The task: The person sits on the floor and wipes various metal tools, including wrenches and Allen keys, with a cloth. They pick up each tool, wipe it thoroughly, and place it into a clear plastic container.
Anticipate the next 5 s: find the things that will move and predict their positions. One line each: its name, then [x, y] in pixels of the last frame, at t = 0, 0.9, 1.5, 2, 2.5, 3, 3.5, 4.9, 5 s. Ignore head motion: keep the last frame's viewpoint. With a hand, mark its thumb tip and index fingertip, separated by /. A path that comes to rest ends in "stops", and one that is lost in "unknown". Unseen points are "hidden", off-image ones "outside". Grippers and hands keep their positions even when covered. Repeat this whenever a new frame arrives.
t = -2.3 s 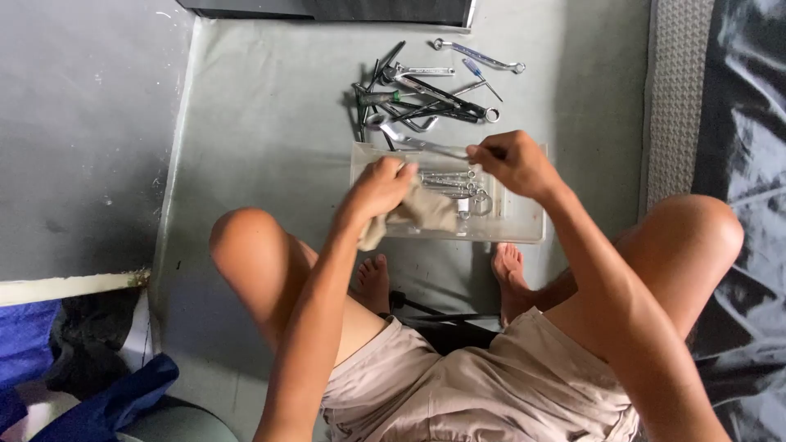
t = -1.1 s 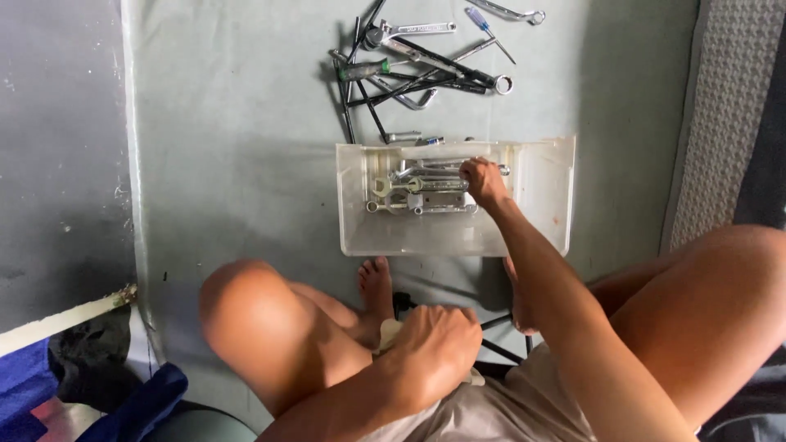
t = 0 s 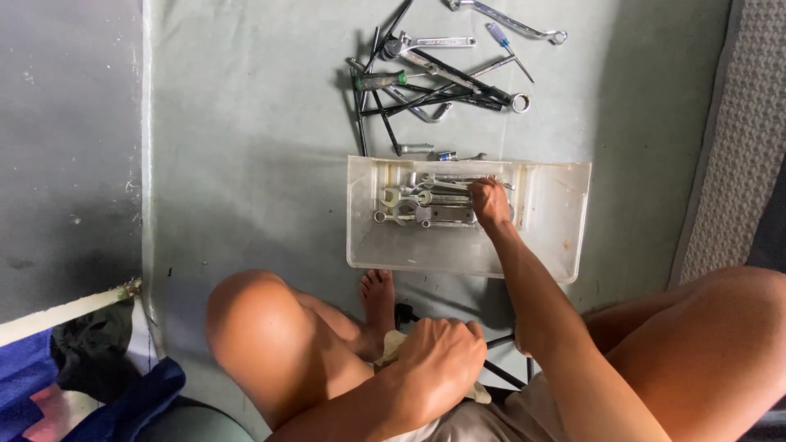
beige wiping cloth: [395, 351] [477, 256] [470, 181] [463, 168] [447, 179] [402, 231] [408, 244] [589, 187] [585, 188]
long chrome offset ring wrench: [507, 21] [507, 21] [507, 21] [507, 35] [516, 41] [403, 145] [370, 207] [513, 193] [514, 195]
left hand: [450, 349]/[457, 355] [466, 239]/[458, 228] [452, 173]/[446, 171] [449, 158]/[443, 157] [421, 171]/[438, 174] [415, 188]/[399, 194] [370, 212]/[376, 232] [452, 303]/[448, 298] [453, 307]/[452, 302]
right hand: [481, 182]/[477, 202] [544, 87]/[542, 80] [541, 28]/outside [550, 47]/[541, 43] [544, 36]/[554, 52] [438, 161]/[430, 207] [393, 270]/[393, 261] [614, 168]/[556, 166] [631, 168]/[570, 171]

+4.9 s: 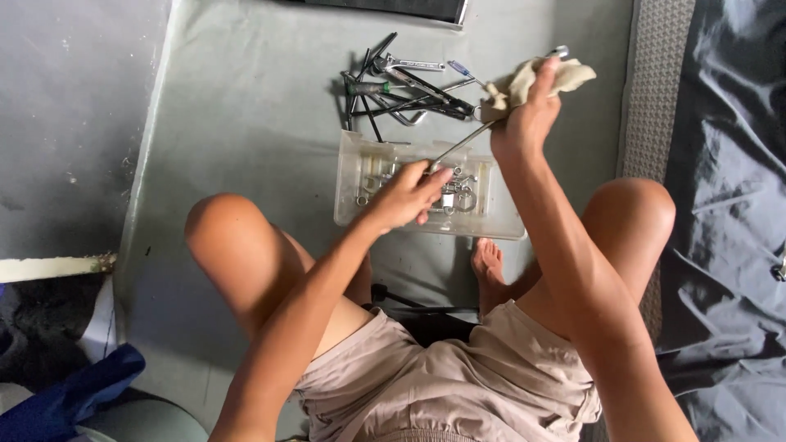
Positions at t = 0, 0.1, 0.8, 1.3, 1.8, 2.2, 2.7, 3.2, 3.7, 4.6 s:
beige wiping cloth: [536, 83] [533, 85] [455, 123] [507, 90] [432, 135] [467, 111] [451, 134] [410, 164] [420, 161] [493, 129]
long chrome offset ring wrench: [486, 126] [488, 127] [484, 100] [476, 131] [446, 114] [477, 113] [464, 114] [405, 164] [378, 130] [451, 180]
left hand: [447, 173]/[442, 188] [449, 164]/[445, 189] [426, 133]/[432, 178] [445, 158]/[451, 200] [396, 135]/[426, 179] [424, 151]/[465, 197] [417, 159]/[454, 197] [371, 102]/[402, 114] [333, 86]/[358, 92] [421, 213]/[433, 211]
right hand: [548, 62]/[515, 75] [558, 62]/[523, 77] [451, 120]/[436, 122] [541, 66]/[502, 71] [450, 105]/[426, 122] [498, 81]/[464, 87] [460, 119]/[443, 134] [388, 178]/[403, 207] [408, 160]/[431, 180] [490, 110]/[501, 122]

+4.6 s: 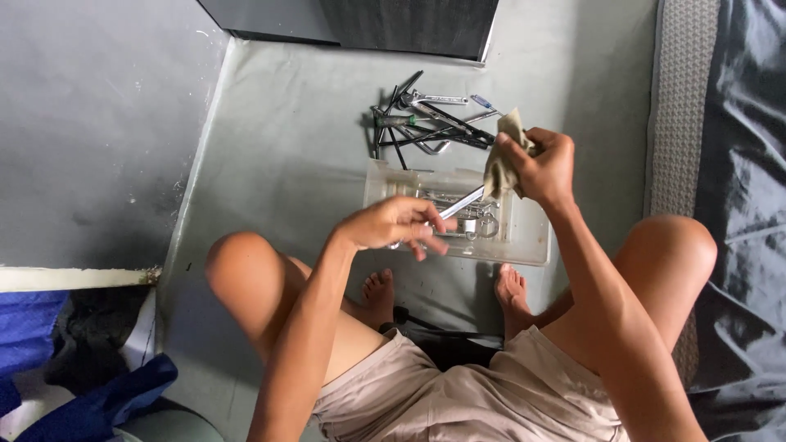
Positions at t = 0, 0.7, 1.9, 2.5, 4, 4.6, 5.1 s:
beige wiping cloth: [505, 157] [543, 124] [462, 188] [485, 154] [472, 173] [447, 182] [473, 163]
long chrome offset ring wrench: [464, 204] [443, 161] [471, 161] [496, 166] [496, 140] [460, 147] [494, 160]
left hand: [434, 232]/[445, 231] [425, 177]/[446, 212] [453, 188]/[442, 182] [486, 210]/[473, 188] [476, 219]/[481, 235] [463, 223]/[459, 230] [481, 234]/[479, 252]
right hand: [501, 140]/[513, 151] [583, 99]/[557, 101] [451, 191]/[445, 195] [510, 130]/[489, 142] [470, 164]/[460, 192] [433, 194]/[439, 204] [489, 146]/[478, 165]

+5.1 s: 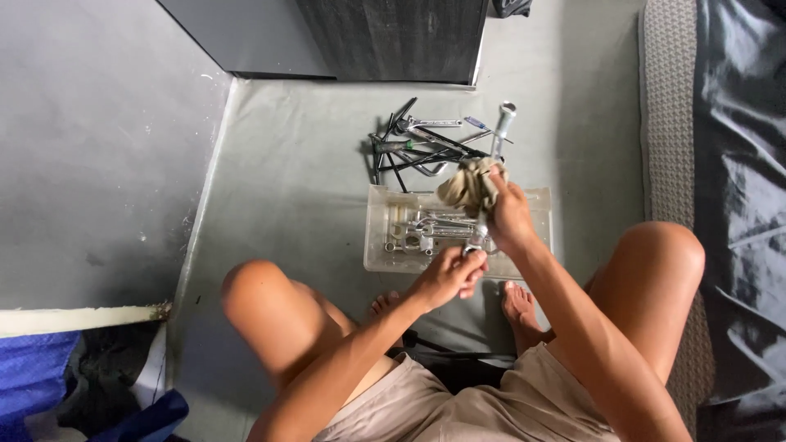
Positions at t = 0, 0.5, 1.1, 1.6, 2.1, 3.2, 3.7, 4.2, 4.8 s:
beige wiping cloth: [470, 185] [475, 191] [500, 171] [503, 181] [479, 195] [495, 202] [508, 172] [490, 182] [461, 250]
long chrome offset ring wrench: [490, 182] [485, 215] [478, 224] [475, 222] [428, 201] [448, 208] [441, 214] [426, 242] [389, 245]
left hand: [483, 255]/[482, 272] [476, 237]/[484, 260] [468, 243]/[468, 273] [460, 242]/[459, 268] [412, 218]/[393, 226] [432, 229]/[423, 232] [445, 214]/[441, 245] [432, 227]/[416, 260] [411, 250]/[389, 248]
right hand: [484, 169]/[475, 187] [492, 172]/[480, 186] [510, 161]/[507, 165] [516, 157]/[505, 163] [493, 164]/[477, 186] [482, 184]/[476, 211] [540, 153]/[517, 137] [480, 189]/[486, 203] [461, 268]/[466, 258]

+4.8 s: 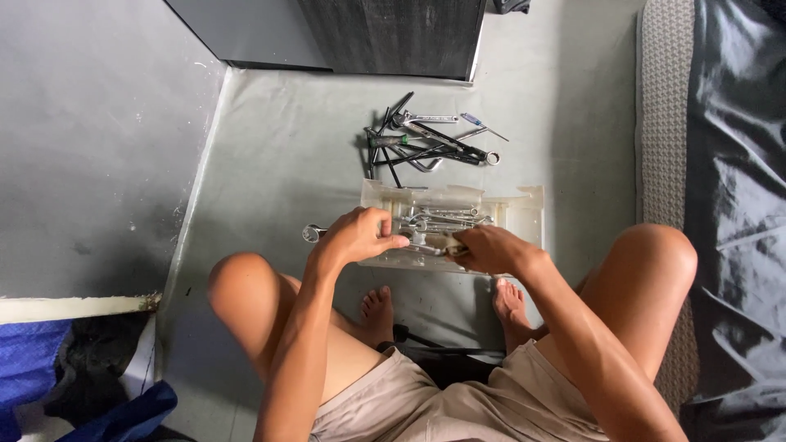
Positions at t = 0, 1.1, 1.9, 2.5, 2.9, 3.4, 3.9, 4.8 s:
beige wiping cloth: [456, 246] [499, 173] [480, 194] [474, 200] [479, 214] [488, 181] [475, 195] [439, 250]
long chrome offset ring wrench: [383, 239] [450, 232] [407, 213] [414, 213] [396, 209] [412, 227] [426, 249] [382, 260]
left hand: [405, 245]/[382, 242] [447, 231]/[445, 264] [407, 208]/[401, 241] [412, 206]/[403, 239] [395, 191]/[383, 221] [425, 202]/[421, 239] [443, 217]/[431, 251] [425, 257]/[402, 269]
right hand: [455, 264]/[460, 255] [487, 163]/[481, 186] [467, 195]/[463, 185] [465, 230]/[463, 204] [471, 214]/[466, 203] [478, 175]/[469, 191] [467, 198]/[461, 197] [437, 269]/[459, 267]

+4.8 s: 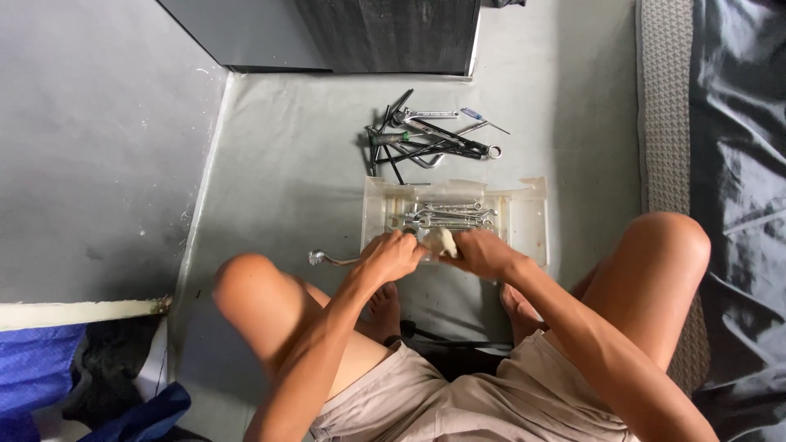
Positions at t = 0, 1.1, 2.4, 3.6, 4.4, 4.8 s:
beige wiping cloth: [442, 243] [511, 159] [493, 183] [450, 215] [506, 169] [523, 160]
long chrome offset ring wrench: [386, 255] [458, 199] [479, 193] [497, 183] [507, 193] [506, 197]
left hand: [428, 250]/[406, 264] [442, 209]/[455, 232] [427, 200]/[460, 240] [454, 250]/[441, 255] [486, 242]/[463, 273] [481, 255]/[463, 283]
right hand: [440, 262]/[463, 260] [547, 134]/[495, 136] [514, 152]/[484, 166] [423, 240]/[427, 210] [510, 129]/[508, 139] [536, 128]/[530, 139]

